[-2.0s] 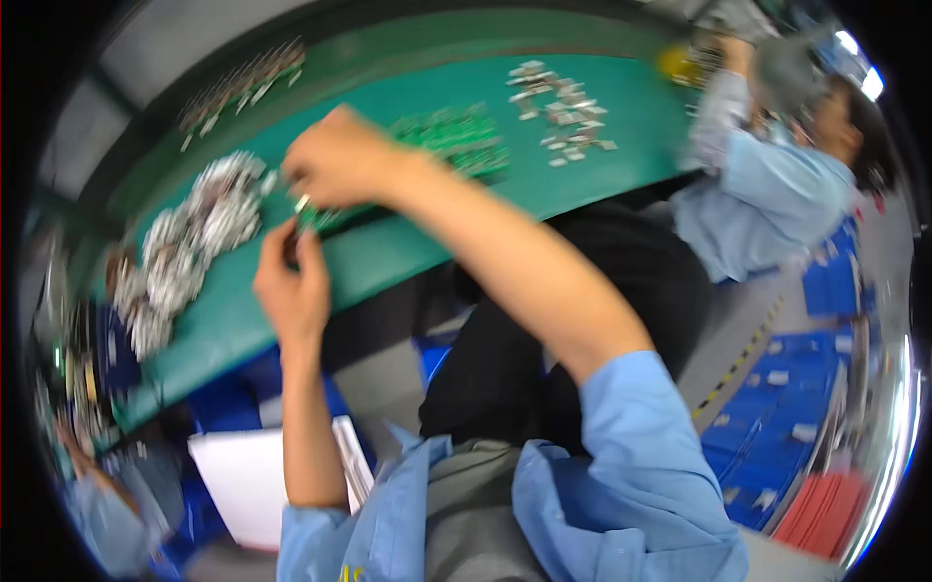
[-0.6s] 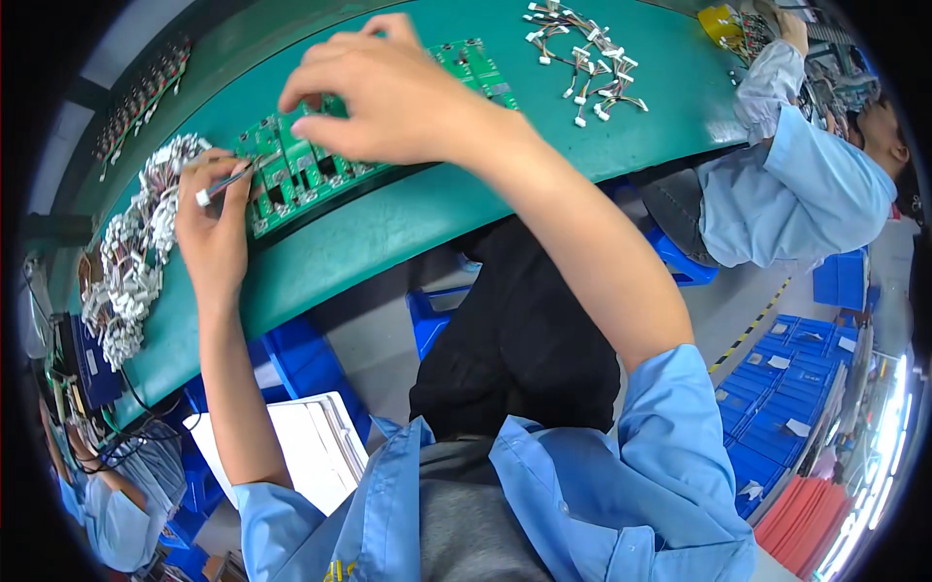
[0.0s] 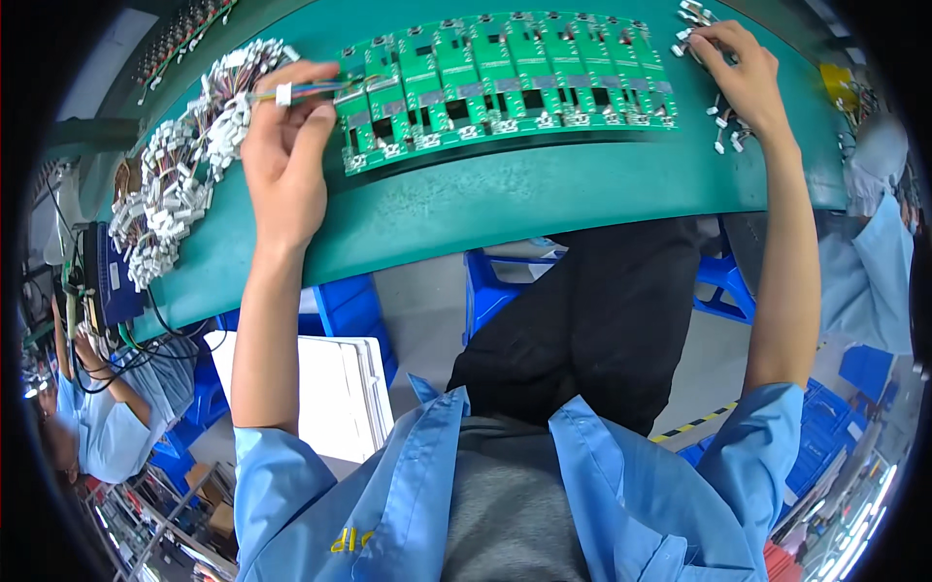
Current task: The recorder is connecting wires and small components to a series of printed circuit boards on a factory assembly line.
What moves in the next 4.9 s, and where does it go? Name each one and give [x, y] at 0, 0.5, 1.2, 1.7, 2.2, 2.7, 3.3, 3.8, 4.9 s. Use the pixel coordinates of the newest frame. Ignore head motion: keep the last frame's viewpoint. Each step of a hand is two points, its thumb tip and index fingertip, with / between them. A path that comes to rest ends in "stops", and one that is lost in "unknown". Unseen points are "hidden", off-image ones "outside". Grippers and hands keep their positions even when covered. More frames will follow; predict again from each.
green circuit board panel: [502, 76] [503, 81] [534, 86] [516, 73] [500, 79] [508, 74] [522, 71] [473, 79] [454, 101]
multicolored cable with white plugs: [317, 90] [376, 31] [349, 33] [338, 38] [358, 40] [355, 28] [346, 51] [362, 36] [399, 87]
multicolored cable with white plugs: hidden [695, 21] [705, 84] [686, 71] [691, 84] [696, 98] [683, 97] outside [473, 84]
left hand: [339, 103]/[338, 84] [411, 43]/[414, 38] [384, 40]/[391, 40] [370, 44]/[380, 42] [393, 47]/[397, 45] [392, 49]/[398, 42] [383, 55]/[391, 52] [398, 49]/[408, 46] [401, 45]/[408, 41]
right hand: [691, 41]/[695, 33] [699, 22]/[697, 30] [737, 73]/[730, 60] [691, 103]/[701, 110] [696, 112]/[704, 113] [713, 130]/[718, 128] [713, 132]/[720, 127] [591, 52]/[589, 46] [440, 85]/[444, 82]

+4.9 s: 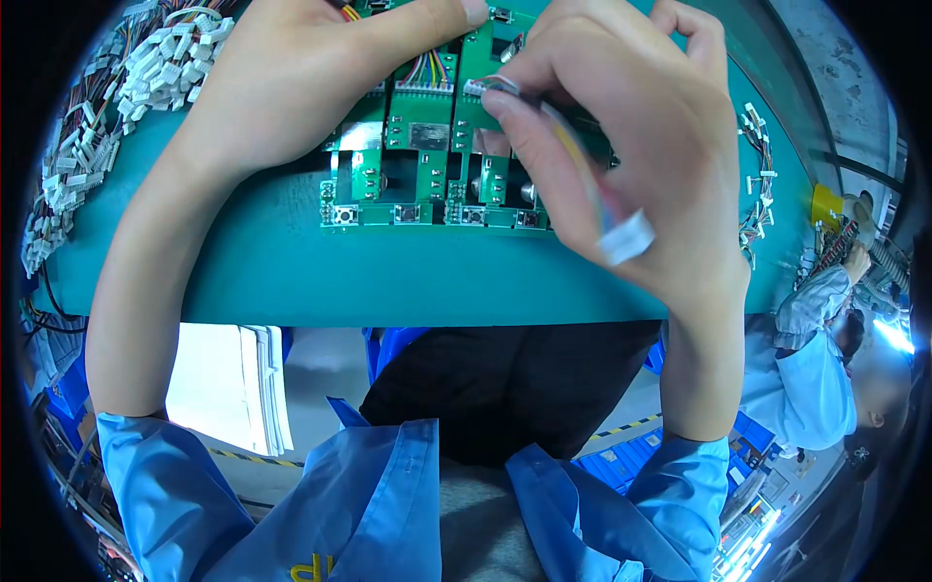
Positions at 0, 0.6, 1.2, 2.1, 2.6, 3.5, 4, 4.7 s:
green circuit board panel: [517, 138] [510, 138] [496, 139] [527, 135] [552, 122] [566, 123] [577, 133] [558, 121]
multicolored cable with white plugs: [425, 65] [431, 65] [426, 66] [376, 17] outside outside outside outside
multicolored cable with white plugs: [561, 131] [585, 90] [552, 120] [540, 46] outside [490, 2] stops
multicolored cable with white plugs: hidden hidden hidden hidden hidden [740, 163] [745, 176] [676, 86]
left hand: [462, 8]/[469, 7] [467, 9]/[473, 10] [469, 3]/[474, 6] [454, 15]/outside [413, 50]/[412, 5] [476, 56]/[447, 16] stops
right hand: [506, 102]/[524, 107] [543, 93]/[560, 98] [517, 95]/[523, 100] [495, 92]/[501, 84] [690, 70]/[690, 45] [745, 190]/[742, 187] [765, 204]/[764, 200] [636, 138]/[633, 124]

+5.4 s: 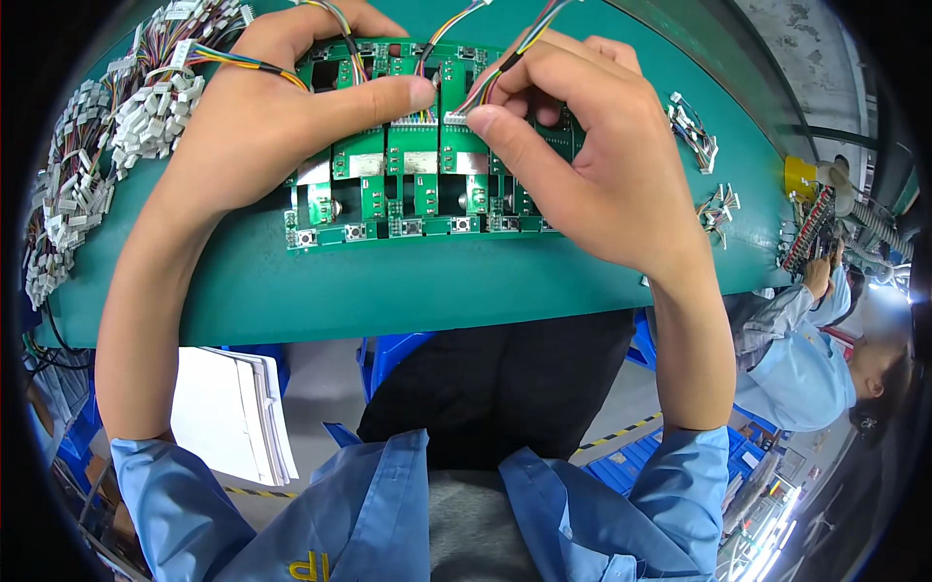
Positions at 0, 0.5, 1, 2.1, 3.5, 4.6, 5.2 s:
multicolored cable with white plugs: [345, 29] [346, 21] [347, 33] [308, 46] [297, 49] [341, 31] [341, 36]
multicolored cable with white plugs: [431, 44] [435, 41] [441, 44] [406, 39] [392, 36] [428, 46] [427, 48]
multicolored cable with white plugs: [510, 61] [513, 58] [509, 112] [425, 54] [403, 55] [478, 46] [477, 46]
multicolored cable with white plugs: hidden hidden hidden hidden [656, 175] [560, 77] [550, 65]
left hand: [423, 94]/[407, 51] [428, 96]/[411, 55] [418, 103]/[395, 56] [386, 94]/[382, 54] [350, 96]/[351, 55] [416, 87]/[403, 42] [419, 90]/[408, 40]
right hand: [488, 119]/[508, 119] [494, 114]/[512, 114] [509, 123]/[510, 120] [576, 53]/[600, 24] [670, 211]/[680, 219] [541, 131]/[542, 122] [545, 127]/[543, 115]

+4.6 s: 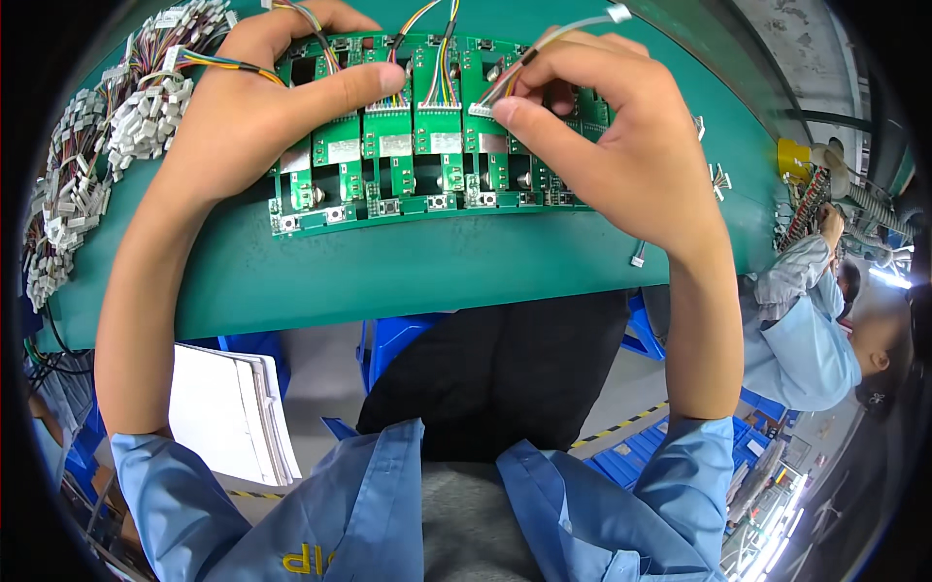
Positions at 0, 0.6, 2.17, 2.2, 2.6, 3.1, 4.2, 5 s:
green circuit board panel: [463, 128] [462, 129] [445, 123] [441, 123] [470, 121] [477, 128] [452, 129] [481, 131]
multicolored cable with white plugs: [317, 29] [317, 33] [295, 30] [293, 36] [276, 34] [276, 34] [303, 43] [283, 35]
multicolored cable with white plugs: [400, 36] [400, 38] [388, 29] [388, 28] [369, 29] [374, 29] [369, 84] [371, 32]
multicolored cable with white plugs: [449, 32] [448, 32] [419, 34] [413, 37] [393, 35] [402, 35] [422, 70] [395, 35]
multicolored cable with white plugs: [530, 54] [518, 43] [508, 57] [506, 58] [441, 70] [456, 68] [480, 78] [435, 58]
multicolored cable with white plugs: hidden hidden hidden hidden [660, 122] [743, 117] [530, 84] [460, 77]
left hand: [390, 75]/[378, 36] [393, 77]/[382, 33] [386, 68]/[365, 22] [376, 72]/[357, 31] [351, 74]/[343, 35] [352, 77]/[341, 40] [373, 61]/[360, 34] [352, 68]/[343, 26]
right hand: [515, 108]/[516, 98] [518, 102]/[516, 92] [545, 81]/[552, 75] [555, 78]/[560, 70] [675, 130]/[669, 125] [726, 146]/[704, 150] [536, 111]/[541, 108] [646, 96]/[640, 82]

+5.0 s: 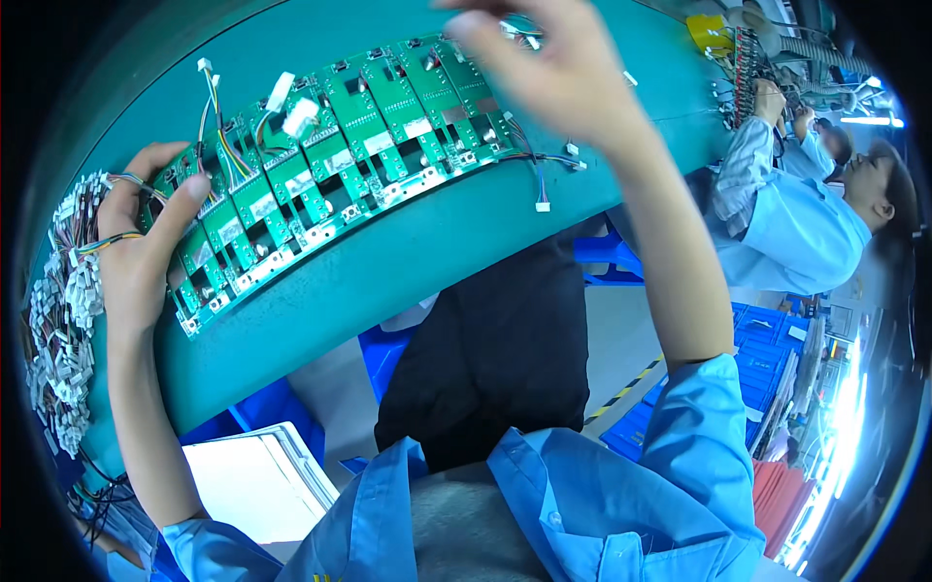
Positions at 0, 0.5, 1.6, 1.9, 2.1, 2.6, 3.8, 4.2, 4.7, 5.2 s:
green circuit board panel: [332, 163] [326, 165] [333, 161] [329, 165] [320, 166] [320, 145] [336, 147] [325, 151] [333, 151] [302, 165]
multicolored cable with white plugs: [140, 183] [143, 190] [142, 186] [143, 178] [141, 181] [145, 160] [149, 167] [141, 173] [141, 167] [149, 162]
multicolored cable with white plugs: [201, 138] [201, 142] [204, 134] [207, 136] [204, 136] [203, 133] [201, 167] [196, 172] [199, 140] [212, 160]
multicolored cable with white plugs: [220, 128] [220, 134] [220, 129] [229, 126] [223, 128] [234, 128] [237, 135] [229, 138] [236, 134] [251, 135]
multicolored cable with white plugs: [262, 125] [262, 140] [256, 139] [278, 125] [270, 122] [277, 115] hidden hidden [284, 115] hidden
multicolored cable with white plugs: [291, 128] [292, 140] [290, 132] [318, 115] [307, 113] [325, 104] hidden hidden [338, 98] hidden
multicolored cable with white plugs: hidden [572, 60] [518, 85] [515, 77] [525, 74] hidden [512, 47] [503, 45] [442, 59] [390, 77]
left hand: [196, 179]/[183, 143] [194, 191]/[183, 153] [198, 180]/[190, 147] [199, 180]/[193, 151] [198, 184]/[194, 157] [200, 154]/[198, 132] [182, 161]/[180, 132] [189, 154]/[187, 123] [196, 153]/[191, 126] [195, 149]/[192, 125]
right hand: [461, 45]/[450, 35] [579, 51]/[571, 47] [537, 108]/[546, 95] [526, 108]/[539, 100] [540, 99]/[539, 96] [426, 89]/[428, 94] [413, 108]/[421, 109] [388, 107]/[395, 87] [351, 115]/[375, 62] [346, 132]/[407, 34]

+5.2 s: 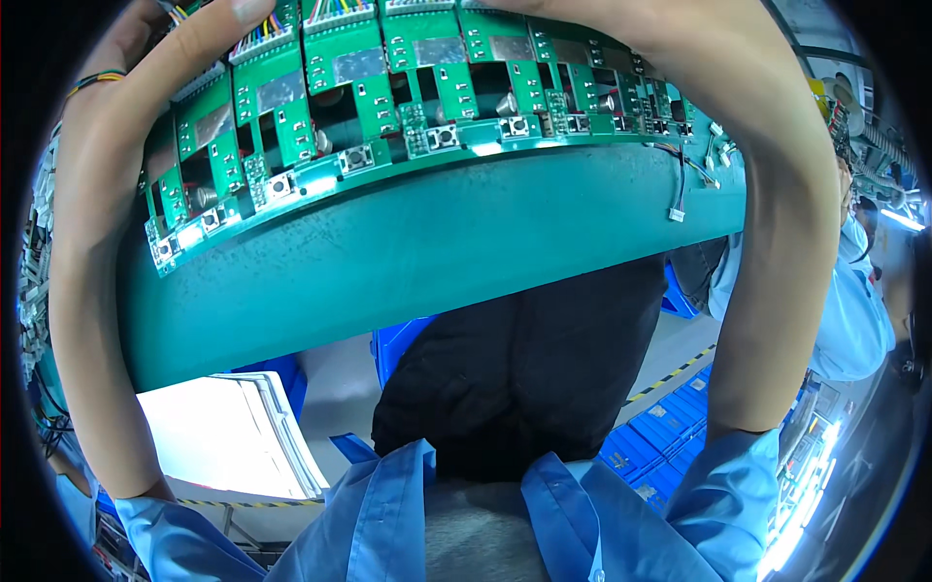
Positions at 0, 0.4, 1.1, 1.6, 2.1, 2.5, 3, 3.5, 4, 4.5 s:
green circuit board panel: [393, 70] [410, 67] [428, 78] [429, 68] [452, 63] [443, 73] [437, 67] [459, 63] [462, 62] [460, 75]
multicolored cable with white plugs: [175, 15] [168, 18] [155, 25] [159, 21] [172, 11] [156, 36] [153, 34] [168, 16] [171, 6] [174, 8]
multicolored cable with white plugs: [265, 29] [284, 23] outside outside outside outside outside outside outside outside
multicolored cable with white plugs: [335, 9] [358, 5] outside outside outside outside outside outside outside outside
multicolored cable with white plugs: [572, 0] [511, 0] outside outside outside outside outside outside outside outside
multicolored cable with white plugs: hidden hidden [683, 30] [683, 30] [683, 30] [683, 30] [709, 38] [742, 70] [726, 88] [661, 4]
left hand: outside outside [252, 27]/outside [256, 30]/[249, 3] [251, 15]/outside [233, 35]/[241, 0] [233, 50]/[241, 13] [247, 26]/outside [260, 19]/outside [259, 16]/outside
right hand: [507, 35]/outside outside [611, 405]/[610, 141] outside outside [742, 86]/[755, 71] [747, 69]/[744, 67] [736, 106]/[730, 106] [724, 114]/[716, 106] [655, 28]/[630, 11]

